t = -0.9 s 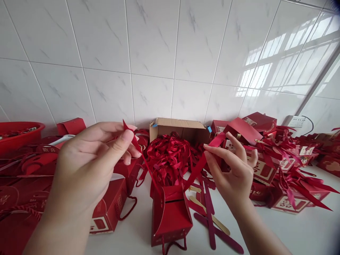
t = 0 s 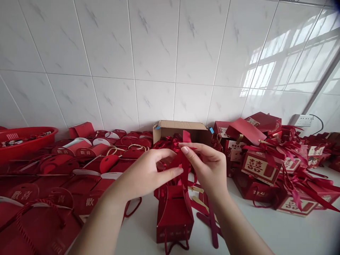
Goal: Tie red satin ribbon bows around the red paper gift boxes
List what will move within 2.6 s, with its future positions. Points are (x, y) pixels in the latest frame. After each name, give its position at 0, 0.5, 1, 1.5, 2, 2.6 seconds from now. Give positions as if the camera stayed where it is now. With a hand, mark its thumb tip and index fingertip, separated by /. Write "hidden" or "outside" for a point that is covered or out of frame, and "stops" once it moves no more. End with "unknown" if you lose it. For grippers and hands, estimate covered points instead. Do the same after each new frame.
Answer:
left hand: (183, 167)/(183, 163) (169, 153)/(172, 152) unknown
right hand: (183, 150)/(181, 147) (202, 141)/(204, 132) (207, 143)/(216, 122) (206, 144)/(208, 143) (217, 142)/(219, 144) (188, 158)/(185, 160)

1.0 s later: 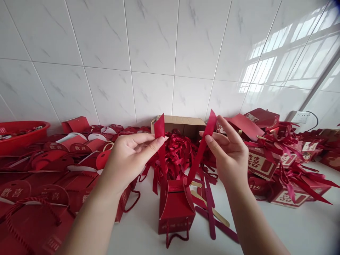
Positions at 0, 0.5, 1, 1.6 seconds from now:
right hand: (208, 139)/(218, 117) (208, 140)/(209, 139) (220, 138)/(222, 140) (189, 154)/(185, 156)

